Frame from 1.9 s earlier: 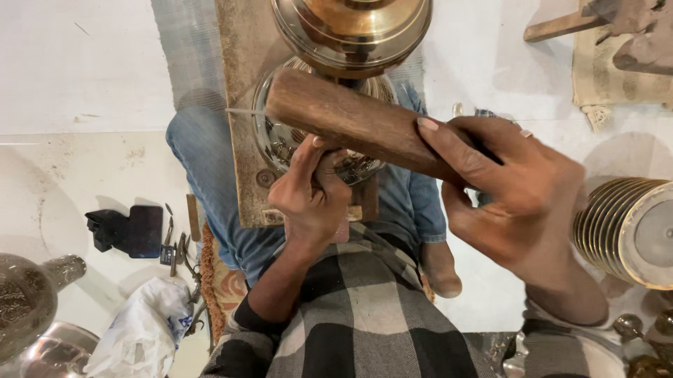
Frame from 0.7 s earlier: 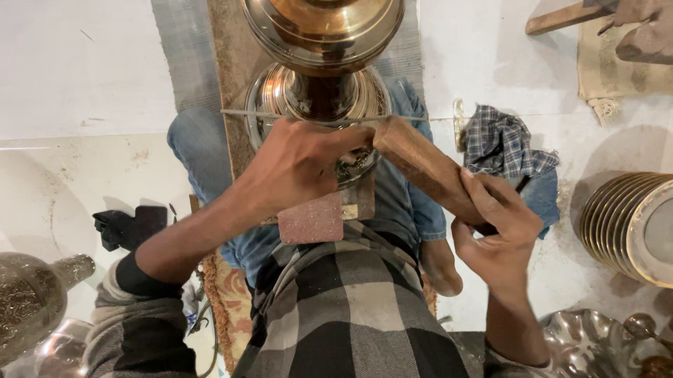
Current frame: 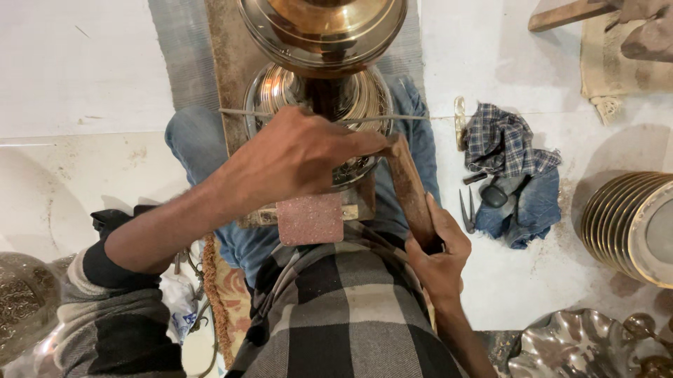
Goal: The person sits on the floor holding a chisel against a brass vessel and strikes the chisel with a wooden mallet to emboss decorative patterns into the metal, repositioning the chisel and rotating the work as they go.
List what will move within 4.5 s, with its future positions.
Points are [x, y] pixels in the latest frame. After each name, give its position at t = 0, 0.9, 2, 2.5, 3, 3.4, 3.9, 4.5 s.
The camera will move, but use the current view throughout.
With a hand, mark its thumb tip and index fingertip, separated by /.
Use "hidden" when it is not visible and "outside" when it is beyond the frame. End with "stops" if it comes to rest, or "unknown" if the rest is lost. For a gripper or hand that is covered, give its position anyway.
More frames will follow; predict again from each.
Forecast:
wooden mallet: [413, 194] [392, 192] [247, 256] outside [68, 222] [143, 198] [230, 214] [243, 238]
small metal chisel: [376, 147] [305, 164] [13, 177] [23, 241] [87, 215] [127, 200] [162, 189] [172, 211]
left hand: [332, 143]/[387, 132] [272, 180]/[310, 159] [37, 182]/[9, 158] [34, 225]/[5, 213] [81, 221]/[74, 213] [124, 202]/[125, 192] [139, 192]/[154, 178] [149, 195]/[179, 205]
right hand: [412, 230]/[431, 193] [426, 235]/[435, 190] [206, 236]/[226, 223] [51, 276]/outside [144, 268]/[60, 213] [194, 232]/[143, 202] [232, 255]/[231, 220] [245, 257]/[247, 245]

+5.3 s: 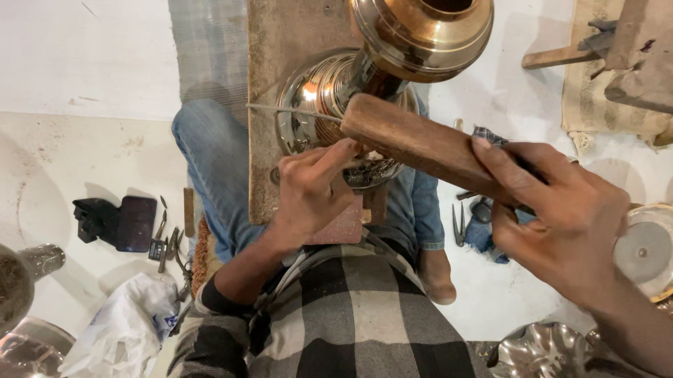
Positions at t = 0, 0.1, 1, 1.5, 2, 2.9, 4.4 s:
wooden mallet: [431, 150] [432, 146] [384, 177] [433, 158] [397, 108] [407, 125] [371, 129]
small metal chisel: [352, 150] [350, 150] [349, 130] [370, 131] [331, 130] [339, 140] [316, 145]
left hand: [337, 172]/[353, 143] [332, 163]/[346, 143] [333, 143]/[356, 120] [333, 138]/[375, 117] [326, 138]/[333, 110] [339, 139]/[350, 127] [320, 143]/[318, 123]
right hand: [497, 207]/[478, 149] [477, 198]/[462, 135] [373, 201]/[395, 172] [435, 193]/[460, 157] [463, 154]/[421, 108] [471, 169]/[441, 122] [433, 171]/[412, 119]

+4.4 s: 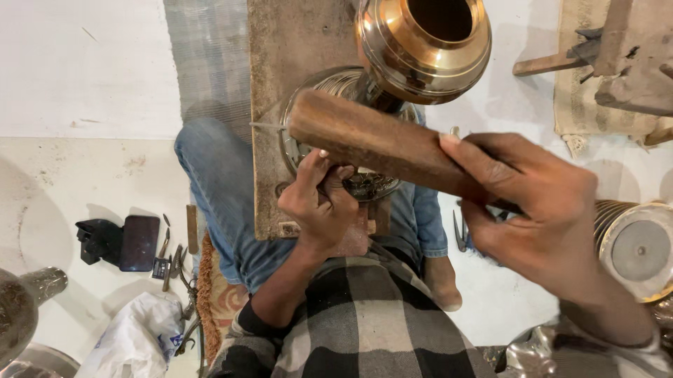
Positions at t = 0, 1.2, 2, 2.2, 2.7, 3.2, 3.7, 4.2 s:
wooden mallet: [394, 147] [426, 215] [447, 184] [434, 169] [405, 170] [380, 157] [370, 127] [451, 183]
small metal chisel: [326, 166] [397, 176] [370, 154] [354, 162] [338, 172] [322, 182] [329, 166] [375, 154]
left hand: [330, 162]/[328, 141] [375, 171]/[409, 159] [352, 165]/[380, 146] [338, 175]/[359, 142] [340, 191]/[341, 175] [324, 175]/[330, 157] [325, 170]/[327, 152] [350, 163]/[382, 146]
right hand: [469, 192]/[447, 135] [413, 256]/[438, 222] [478, 231]/[491, 184] [482, 220]/[481, 159] [477, 202]/[409, 159] [468, 194]/[410, 140] [478, 186]/[412, 101] [466, 230]/[479, 179]

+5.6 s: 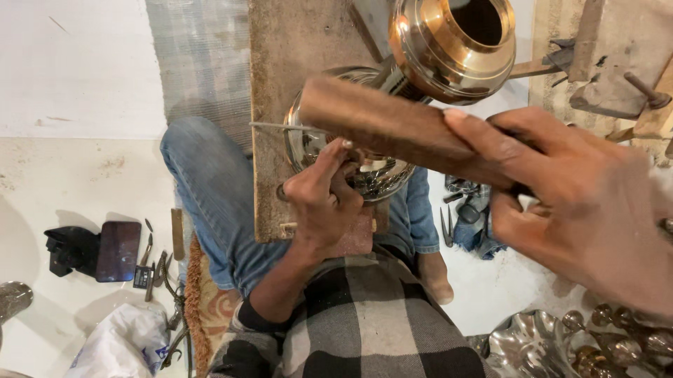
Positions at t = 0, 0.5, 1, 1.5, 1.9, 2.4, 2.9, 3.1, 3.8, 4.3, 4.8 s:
wooden mallet: [415, 133] [392, 143] [399, 134] [417, 141] [443, 177] [468, 213] [452, 169] [429, 151] [358, 140] [342, 151] [553, 166]
small metal chisel: [350, 154] [336, 172] [333, 155] [331, 166] [370, 150] [395, 169] [371, 151] [352, 152] [327, 176] [315, 157] [301, 134]
left hand: [338, 167]/[347, 142] [335, 176]/[332, 145] [327, 161]/[326, 138] [336, 168]/[334, 139] [351, 161]/[380, 135] [360, 157]/[414, 160] [352, 160]/[382, 134] [348, 158]/[364, 134] [326, 177]/[322, 150] [334, 181]/[331, 167] [324, 146]/[310, 120]
right hand: [511, 192]/[453, 129] [491, 192]/[428, 121] [490, 184]/[433, 120] [517, 176]/[446, 115] [457, 225]/[469, 171] [439, 244]/[463, 216] [485, 216]/[498, 164] [506, 197]/[469, 142] [472, 190]/[396, 125] [443, 199]/[366, 134] [486, 168]/[526, 103]

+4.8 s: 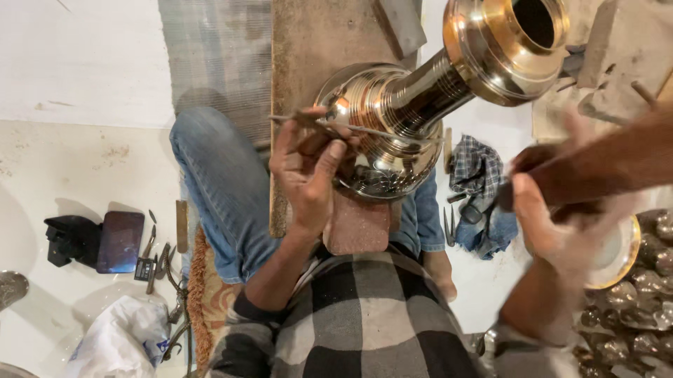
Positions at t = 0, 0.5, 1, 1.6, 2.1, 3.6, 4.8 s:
wooden mallet: [594, 168] [459, 204] [472, 265] [476, 230] [507, 168] [474, 217] [465, 267]
small metal chisel: [319, 126] [409, 165] [408, 197] [407, 182] [397, 158] [411, 186] [389, 204]
left hand: [342, 140]/[330, 112] [372, 157]/[424, 160] [382, 170]/[389, 179] [373, 166]/[404, 176] [362, 154]/[403, 143] [387, 185]/[416, 184] [361, 180]/[382, 191]
right hand: [519, 169]/[568, 102] [415, 225]/[419, 223] [427, 228]/[432, 245] [440, 231]/[447, 230] [489, 210]/[506, 199] [454, 209]/[467, 212] [447, 210]/[456, 220]

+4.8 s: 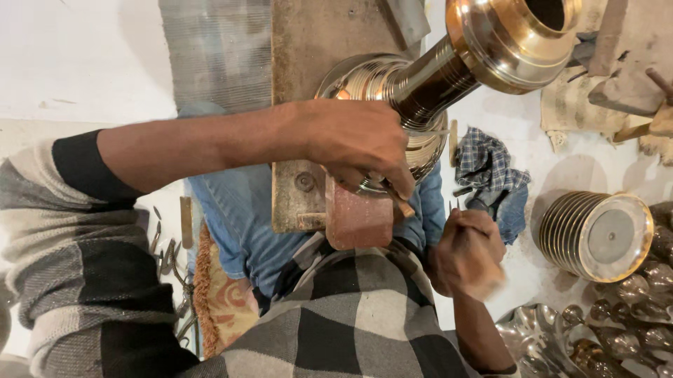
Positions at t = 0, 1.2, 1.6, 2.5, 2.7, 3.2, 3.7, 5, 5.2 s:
wooden mallet: [476, 264] [458, 142] [471, 133] [460, 198] [454, 210] [478, 246] [465, 191] [422, 148] [431, 145]
small metal chisel: [399, 200] [355, 146] [375, 143] [404, 181] [400, 190] [397, 200] [387, 181] [339, 159] [358, 150]
left hand: [369, 176]/[391, 187] [349, 148]/[360, 126] [356, 137]/[383, 126] [381, 183]/[413, 179] [385, 175]/[413, 186] [378, 178]/[404, 195] [376, 176]/[395, 174] [339, 144]/[358, 138] [342, 146]/[370, 139]
right hand: [458, 205]/[467, 215] [534, 197]/[552, 174] [461, 184]/[466, 166] [469, 207]/[481, 206] [467, 212]/[477, 210] [449, 209]/[467, 213] [467, 208]/[478, 191] [480, 197]/[496, 164] [458, 191]/[463, 162]

